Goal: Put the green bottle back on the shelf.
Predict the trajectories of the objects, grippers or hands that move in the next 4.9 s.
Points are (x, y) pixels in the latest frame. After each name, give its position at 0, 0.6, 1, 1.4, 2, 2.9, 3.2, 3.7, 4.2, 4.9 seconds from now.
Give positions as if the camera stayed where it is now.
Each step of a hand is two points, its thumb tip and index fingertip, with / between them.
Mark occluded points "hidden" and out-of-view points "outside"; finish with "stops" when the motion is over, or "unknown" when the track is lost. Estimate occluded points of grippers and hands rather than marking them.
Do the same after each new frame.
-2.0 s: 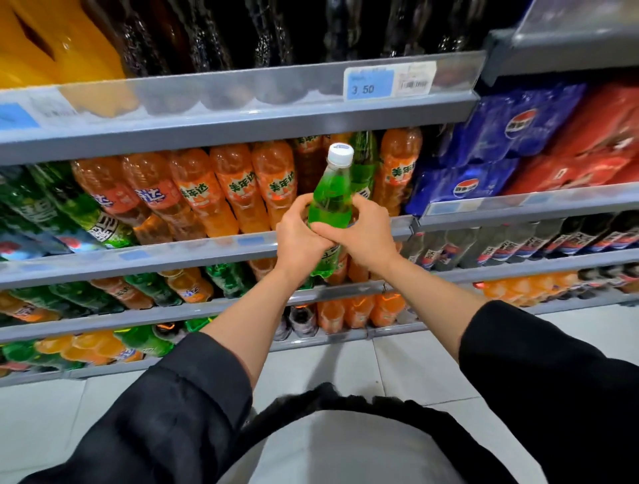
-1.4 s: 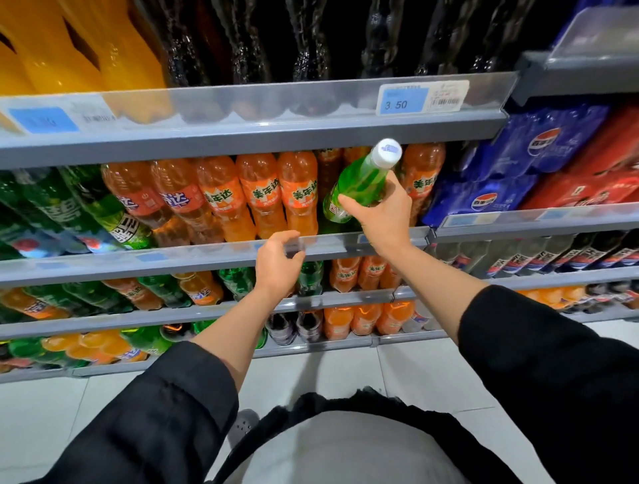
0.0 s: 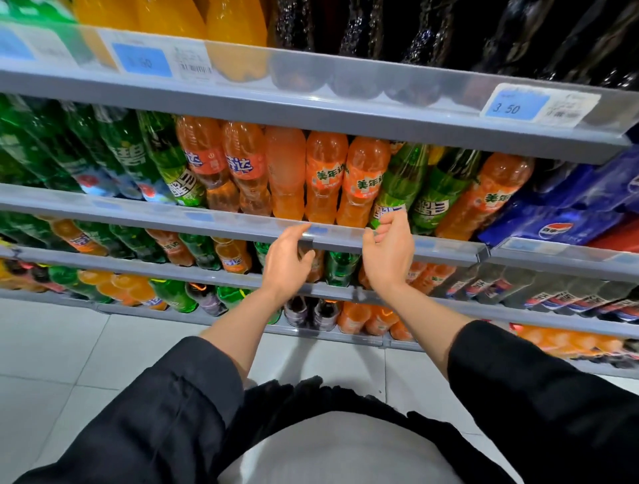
small lime-green soda bottle with white cap: (172, 163) (172, 163) (166, 162) (167, 170) (161, 171) (157, 241) (153, 235) (151, 226) stops
small peach-orange Fanta bottle: (207, 165) (207, 165) (207, 165) (207, 165) (207, 165) (207, 165) (205, 161) (206, 160) (172, 154) (174, 155)
left hand: (310, 247)/(306, 220) (159, 178)/(141, 155) (150, 173)/(140, 151) (162, 187)/(144, 155) (175, 205)/(147, 158) (161, 247)/(151, 234) (159, 246)/(143, 228) (155, 240)/(140, 221) (147, 243)/(138, 224) (152, 246)/(140, 227)
right hand: (371, 229)/(381, 223) (165, 167)/(174, 148) (146, 132)/(142, 158) (113, 129)/(143, 153) (122, 119)/(134, 130) (200, 201)/(219, 182) (198, 196)/(229, 188) (199, 187)/(223, 194) (176, 190)/(201, 197) (157, 190)/(191, 197)

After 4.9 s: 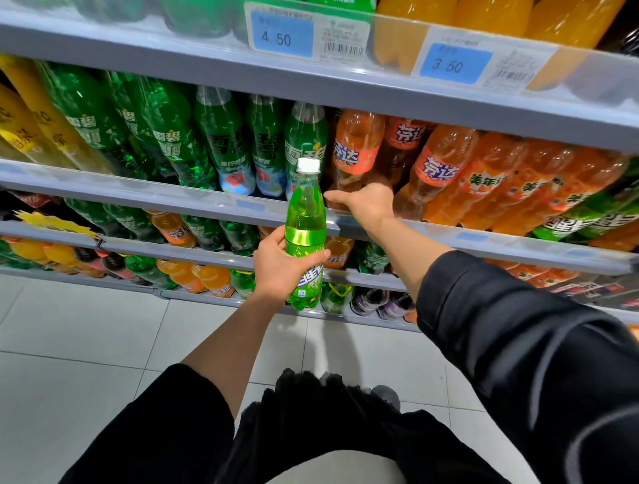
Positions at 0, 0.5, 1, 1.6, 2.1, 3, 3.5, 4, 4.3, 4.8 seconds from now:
small lime-green soda bottle with white cap: (306, 234) (311, 233) (331, 237) (321, 238) (360, 244) (361, 251) (401, 250) (394, 250) (391, 248) (401, 246)
small peach-orange Fanta bottle: (435, 171) (435, 171) (437, 169) (394, 164) stops
small orange Mirinda bottle: (477, 180) (477, 180) (477, 180) (477, 180) (477, 180) (436, 172) stops
small orange Mirinda bottle: (519, 186) (519, 186) (519, 186) (519, 186) (519, 186) (519, 186) (519, 186) (503, 178) (500, 177) (477, 178)
left hand: (329, 255)/(311, 234) (335, 253)/(315, 231) (355, 258)/(338, 235) (347, 259)/(327, 237) (383, 266)/(367, 243) (386, 272)/(368, 249) (423, 274)/(406, 250) (418, 273)/(396, 249) (415, 271)/(394, 247) (427, 269)/(404, 245)
right hand: (320, 192)/(342, 197) (334, 205)/(347, 203) (409, 193)/(428, 205) (367, 187)/(384, 201) (455, 211)/(480, 215) (408, 196)/(431, 212) (490, 215)/(517, 216) (470, 202)/(491, 212) (462, 199)/(475, 206) (444, 214)/(462, 216)

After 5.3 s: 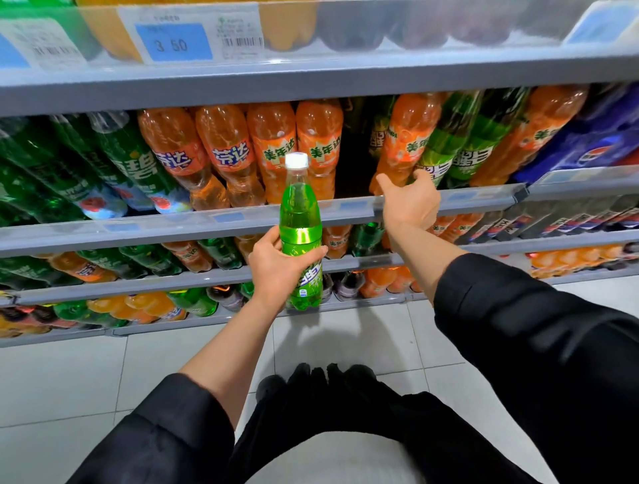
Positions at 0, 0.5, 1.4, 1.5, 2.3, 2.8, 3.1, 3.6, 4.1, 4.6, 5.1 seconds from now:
small lime-green soda bottle with white cap: (446, 140) (446, 140) (446, 140) (446, 140) (446, 140) (446, 140) (446, 140) (437, 142) (434, 146) stops
small lime-green soda bottle with white cap: (301, 233) (291, 235) (392, 211) (412, 192) (401, 152) (396, 150) stops
small lime-green soda bottle with white cap: (484, 140) (484, 140) (484, 140) (484, 140) (484, 140) (484, 140) (484, 140) (484, 140) (484, 140) (474, 137) (468, 140)
small orange Mirinda bottle: (407, 143) (370, 145) (362, 146) stops
left hand: (325, 251)/(304, 230) (317, 252)/(297, 235) (421, 246)/(406, 210) (429, 239)/(412, 192) (350, 226)/(349, 194) (352, 231)/(350, 195) (354, 226)/(355, 197) (383, 222)/(366, 184) (390, 216)/(362, 184) (396, 213)/(364, 186) (389, 230)/(365, 190)
right hand: (384, 171)/(408, 178) (352, 171)/(374, 183) (387, 213)/(397, 204) (407, 203)/(419, 187) (394, 158)/(435, 147) (398, 141)/(424, 143) (418, 159)/(434, 150) (419, 168)/(442, 175) (418, 173)/(445, 183) (457, 168)/(476, 176) (454, 171)/(472, 185)

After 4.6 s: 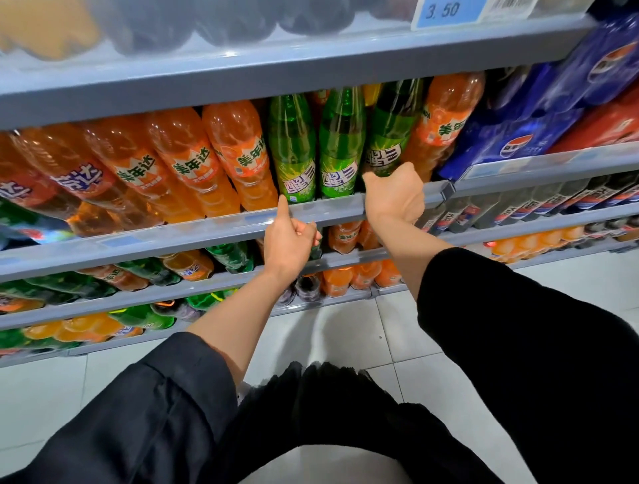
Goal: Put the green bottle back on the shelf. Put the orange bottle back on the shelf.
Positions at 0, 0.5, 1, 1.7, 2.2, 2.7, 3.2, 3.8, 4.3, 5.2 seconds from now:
small lime-green soda bottle with white cap: (390, 132) (389, 135) (406, 139) (406, 139) (406, 139) hidden hidden hidden hidden hidden
left hand: (309, 223)/(275, 194) (302, 242)/(273, 199) (259, 268)/(237, 217) (196, 299)/(211, 284) (239, 302)/(222, 280) (247, 272)/(218, 260) (239, 272)/(216, 259) (240, 273)/(217, 260) (212, 295)/(205, 282) (104, 320)/(93, 300)
right hand: (371, 168)/(394, 176) (367, 172)/(390, 185) (347, 207)/(389, 197) (288, 302)/(288, 286) (290, 290)/(302, 278) (273, 267)/(287, 264) (274, 264)/(287, 267) (277, 263)/(287, 267) (250, 277)/(262, 276) (104, 287)/(130, 275)

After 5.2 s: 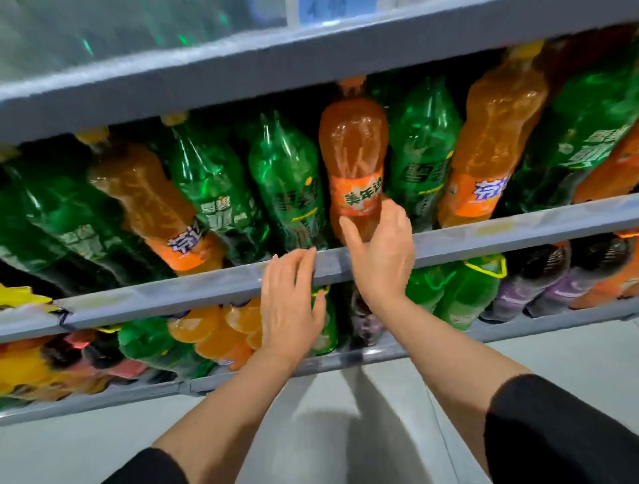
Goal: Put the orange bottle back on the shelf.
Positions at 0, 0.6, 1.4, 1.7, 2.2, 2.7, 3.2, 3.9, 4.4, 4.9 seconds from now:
large orange Mirinda bottle: (355, 172) (360, 163) (440, 158) (355, 243) (206, 347) (88, 353) (65, 347) (246, 328) (265, 299) (280, 302)
large green Sprite bottle with black lettering: (422, 160) (422, 160) (422, 160) (422, 160) (422, 160) (422, 160) (422, 160) (422, 160) (417, 154) (358, 171)
left hand: (318, 291)/(310, 252) (331, 275)/(303, 251) (327, 277)/(302, 255) (356, 333)/(308, 251) (277, 410)/(235, 330) (115, 381)/(120, 318) (101, 375)/(92, 322) (271, 376)/(268, 304) (292, 340)/(281, 279) (307, 350)/(295, 279)
right hand: (344, 219)/(381, 202) (332, 220)/(383, 204) (336, 209)/(385, 185) (297, 324)/(351, 274) (183, 408)/(243, 366) (182, 300)/(196, 282) (191, 266)/(202, 245) (382, 205)/(432, 194) (394, 200)/(442, 193) (339, 218)/(383, 203)

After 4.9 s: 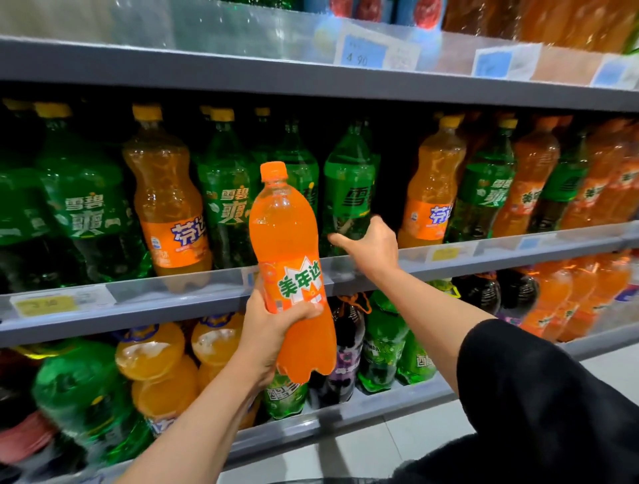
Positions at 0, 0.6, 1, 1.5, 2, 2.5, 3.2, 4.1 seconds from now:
large orange Mirinda bottle: (292, 274) (378, 265) (490, 239) (590, 212) (589, 224) (606, 221) (579, 194) (495, 179)
large green Sprite bottle with yellow cap: (483, 185) (483, 185) (483, 185) (483, 185) (482, 180) (502, 181) (471, 220) (432, 228)
left hand: (322, 311)/(298, 269) (389, 304)/(362, 270) (470, 279)/(429, 241) (530, 248)/(514, 221) (512, 201)/(471, 194) (522, 210)/(488, 179) (503, 249)/(467, 210) (458, 255)/(426, 220)
right hand: (331, 231)/(364, 226) (418, 234)/(450, 220) (446, 216)/(450, 218) (511, 226)/(529, 212) (523, 234)/(548, 225) (533, 230)/(574, 223) (510, 210)/(546, 195) (477, 200)/(499, 195)

